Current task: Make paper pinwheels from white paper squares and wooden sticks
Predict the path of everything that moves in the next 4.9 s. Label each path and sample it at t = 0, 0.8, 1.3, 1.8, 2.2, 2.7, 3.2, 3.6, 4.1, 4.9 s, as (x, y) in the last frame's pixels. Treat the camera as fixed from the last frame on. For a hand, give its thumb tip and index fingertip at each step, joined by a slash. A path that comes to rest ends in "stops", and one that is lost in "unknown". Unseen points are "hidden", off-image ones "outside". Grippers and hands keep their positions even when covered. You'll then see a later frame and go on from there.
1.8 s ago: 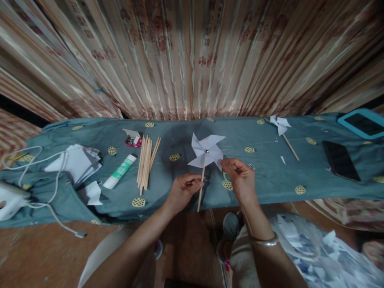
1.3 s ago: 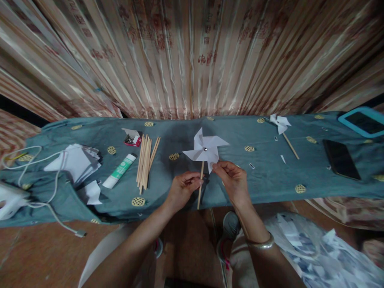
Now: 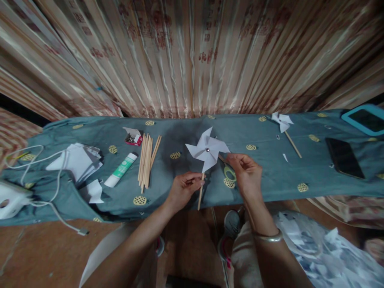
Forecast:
white paper pinwheel on a wooden stick: (207, 154) (206, 154) (204, 152) (203, 151) (204, 150) (203, 149) (205, 151) (208, 152) (272, 124) (274, 121)
left hand: (207, 182)/(206, 179) (205, 183)/(205, 180) (204, 182)/(203, 178) (204, 180)/(204, 175) (206, 180)/(205, 175) (205, 179)/(205, 174) (207, 179)/(205, 179) (211, 182)/(210, 174) (213, 186)/(213, 174) (208, 179)/(207, 171)
right hand: (228, 155)/(228, 159) (225, 156)/(226, 158) (219, 161)/(220, 165) (211, 166)/(212, 171) (206, 168)/(207, 174) (203, 169)/(204, 175) (203, 174)/(203, 178) (207, 173)/(207, 177) (268, 147)/(267, 151) (277, 130)/(282, 131)

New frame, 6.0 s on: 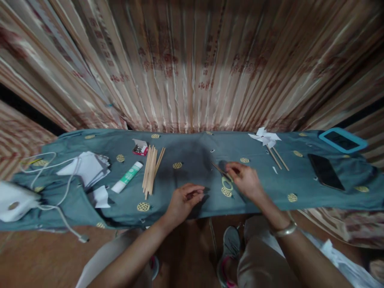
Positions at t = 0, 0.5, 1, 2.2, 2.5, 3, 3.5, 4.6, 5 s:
white paper square: (83, 167) (83, 167) (83, 167) (83, 167) (84, 167) (83, 166) (78, 166) (182, 190) (196, 188)
left hand: (205, 196)/(207, 191) (173, 284)/(178, 286) unknown
right hand: (229, 169)/(227, 168) (192, 197)/(193, 199) (179, 194)/(181, 198) (180, 195)/(180, 199) (180, 194)/(180, 198) (180, 195)/(180, 198) (180, 194)/(180, 198) (206, 186)/(203, 181) (204, 198)/(201, 198)

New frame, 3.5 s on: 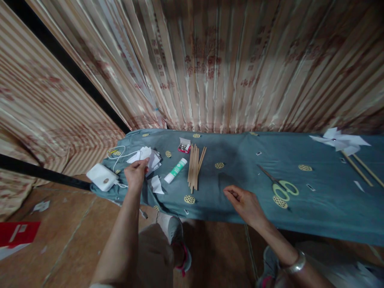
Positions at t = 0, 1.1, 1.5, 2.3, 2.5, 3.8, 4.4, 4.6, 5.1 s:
white paper square: (141, 156) (228, 188) (245, 188) (234, 186) (232, 189) (235, 188) (235, 189) (236, 188) (248, 181)
left hand: (149, 159)/(147, 164) (224, 199)/(228, 199) (248, 198)/(251, 196) (229, 196)/(232, 189) (237, 217)/(245, 205) (227, 220)/(234, 203) (218, 215)/(224, 206) (219, 212)/(225, 204) (236, 201)/(249, 190)
right hand: (226, 192)/(224, 196) (257, 188)/(251, 182) (255, 200)/(250, 199) (240, 183)/(236, 185) (240, 183)/(236, 185) (251, 189)/(252, 176) (246, 190)/(243, 183) (244, 188)/(241, 185) (258, 193)/(252, 192)

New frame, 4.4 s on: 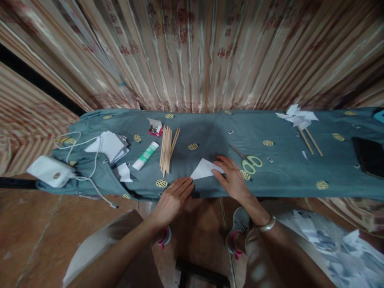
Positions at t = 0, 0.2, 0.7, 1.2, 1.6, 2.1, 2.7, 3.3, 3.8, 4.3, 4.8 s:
white paper square: (205, 170) (205, 169) (215, 161) (217, 167) (219, 171) (215, 171) stops
left hand: (189, 196)/(195, 187) (189, 193)/(195, 185) (204, 181)/(215, 170) (208, 177)/(217, 174) (209, 180)/(214, 178) (208, 179)/(210, 178) (213, 192)/(221, 181) (215, 197)/(220, 178) (215, 197)/(220, 178) (213, 198)/(219, 178) (201, 193)/(208, 177)
right hand: (215, 169)/(213, 163) (214, 168)/(211, 165) (224, 171)/(220, 171) (231, 178)/(218, 169) (230, 179)/(222, 172) (227, 179)/(223, 179) (224, 174)/(222, 172) (224, 171)/(224, 168) (224, 170)/(224, 168) (222, 176)/(224, 167) (229, 177)/(227, 168)

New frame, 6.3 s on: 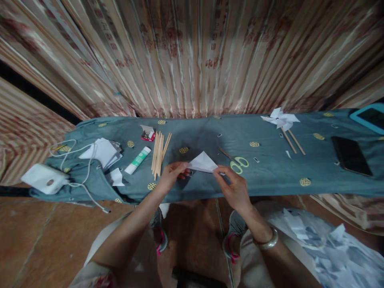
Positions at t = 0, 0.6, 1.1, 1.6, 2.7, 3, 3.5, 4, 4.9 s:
white paper square: (203, 163) (200, 174) (200, 166) (197, 161) (183, 148) (186, 150) (188, 150) (188, 150) (190, 152)
scissors with light green handles: (234, 162) (234, 162) (234, 162) (235, 162) (203, 187) (202, 186) stops
left hand: (189, 163)/(189, 167) (195, 171)/(192, 168) (193, 167)/(187, 175) (190, 163)/(186, 167) (175, 151)/(174, 155) (177, 152)/(176, 157) (178, 153)/(178, 158) (178, 153)/(178, 159) (181, 155)/(180, 161)
right hand: (217, 174)/(213, 174) (217, 176)/(212, 174) (233, 166)/(228, 158) (237, 167)/(236, 161) (200, 190)/(194, 186) stops

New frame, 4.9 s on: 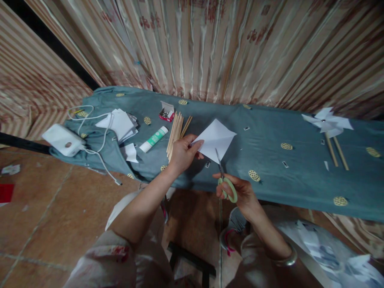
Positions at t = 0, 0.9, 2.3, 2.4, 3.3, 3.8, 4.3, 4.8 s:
white paper square: (215, 140) (218, 143) (212, 137) (208, 134) (224, 168) (222, 154) (214, 142) (211, 139)
scissors with light green handles: (223, 178) (224, 177) (224, 181) (225, 182) (247, 165) (244, 162) (236, 171) (220, 182)
left hand: (204, 141)/(201, 148) (206, 144)/(204, 149) (202, 139)/(197, 146) (199, 137)/(194, 144) (218, 158)/(212, 165) (231, 169)/(226, 164) (215, 152)/(211, 151) (214, 149)/(210, 149)
right hand: (221, 183)/(213, 178) (223, 182)/(214, 178) (221, 185)/(213, 183) (222, 186)/(215, 183) (236, 171)/(240, 163) (230, 164)/(237, 159) (226, 172)/(225, 169) (214, 188)/(211, 183)

